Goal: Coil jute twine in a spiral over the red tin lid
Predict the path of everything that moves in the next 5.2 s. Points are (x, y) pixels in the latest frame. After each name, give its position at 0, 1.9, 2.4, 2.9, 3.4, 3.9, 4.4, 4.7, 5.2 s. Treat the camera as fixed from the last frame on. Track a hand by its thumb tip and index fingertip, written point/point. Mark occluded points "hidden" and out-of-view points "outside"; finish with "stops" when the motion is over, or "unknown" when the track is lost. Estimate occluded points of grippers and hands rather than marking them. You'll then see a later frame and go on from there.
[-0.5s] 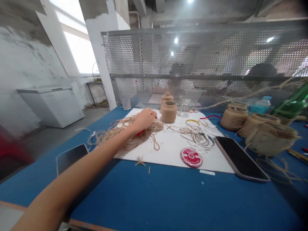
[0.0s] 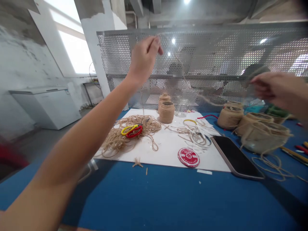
tangled pile of jute twine: (129, 135) (124, 129) (130, 130) (135, 128) (129, 128) (131, 129) (129, 130) (134, 128) (135, 129)
length of jute twine: (207, 99) (204, 84) (205, 86) (155, 97) (170, 79) (165, 97) (160, 111) (158, 117) (153, 124)
left hand: (159, 38)/(163, 57) (144, 123)/(142, 119) (154, 78)/(151, 93) (159, 90)/(157, 87) (150, 123)/(149, 119) (139, 126)/(138, 122) (137, 126)/(141, 121) (141, 124)/(145, 119) (142, 122)/(144, 117)

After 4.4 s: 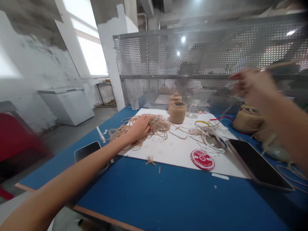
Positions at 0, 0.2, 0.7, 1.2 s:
tangled pile of jute twine: (142, 128) (147, 126) stops
length of jute twine: (173, 111) (171, 117) (166, 123) (162, 126)
left hand: (150, 125)/(153, 120) (154, 123)/(158, 119) stops

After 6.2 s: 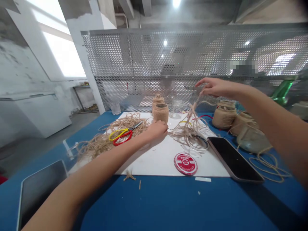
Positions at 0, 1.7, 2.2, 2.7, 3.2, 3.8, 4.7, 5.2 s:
length of jute twine: (190, 119) (185, 126) (189, 134) (190, 134) (187, 137) (190, 141) (190, 144) (190, 144)
left hand: (168, 131)/(167, 127) (180, 115)/(184, 122) (173, 130)/(178, 129) (182, 135)/(191, 131) (185, 140)/(185, 141) (188, 147)/(195, 148) (186, 145)/(190, 146) (188, 145)/(192, 146)
right hand: (202, 91)/(199, 86) (192, 93)/(195, 101) (206, 128)/(204, 123) (196, 130)/(191, 129) (191, 140)/(190, 142) (192, 143)/(192, 148) (192, 146)/(192, 152) (191, 147)/(192, 152)

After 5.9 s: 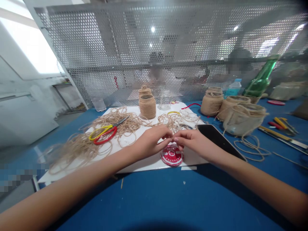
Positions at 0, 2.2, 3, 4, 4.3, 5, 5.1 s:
red and yellow scissors: (108, 132) hidden (158, 153) (134, 124) (132, 126) (126, 134) (126, 134)
length of jute twine: (173, 137) (183, 126) (183, 126) (184, 125) (180, 128) (177, 132) (177, 132)
right hand: (173, 138)/(173, 144) (187, 121)/(188, 126) (186, 122)/(187, 129) (186, 118)/(187, 125) (181, 125)/(183, 131) (179, 131)/(179, 138) (178, 130)/(179, 137)

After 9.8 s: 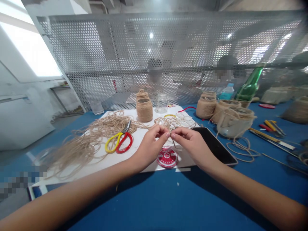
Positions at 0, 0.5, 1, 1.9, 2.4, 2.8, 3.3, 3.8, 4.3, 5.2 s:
length of jute twine: (170, 135) (171, 138) (167, 149) (162, 150) (160, 148) (165, 152) (167, 149) (168, 153) stops
left hand: (169, 133)/(169, 136) (171, 139)/(169, 141) (160, 147)/(160, 149) (152, 149)/(153, 150) (156, 154)/(157, 154) (160, 157)/(165, 159) (164, 157)/(166, 156) (162, 155)/(165, 156) (162, 151)/(167, 151) (163, 171)/(177, 143)
right hand: (172, 134)/(171, 137) (172, 137)/(174, 143) (171, 150)/(172, 155) (167, 150)/(170, 155) (168, 150)/(169, 153) (168, 151)/(171, 150) (173, 150)/(173, 154) (174, 155)/(174, 158) (176, 157)/(173, 160) (178, 159)/(173, 159)

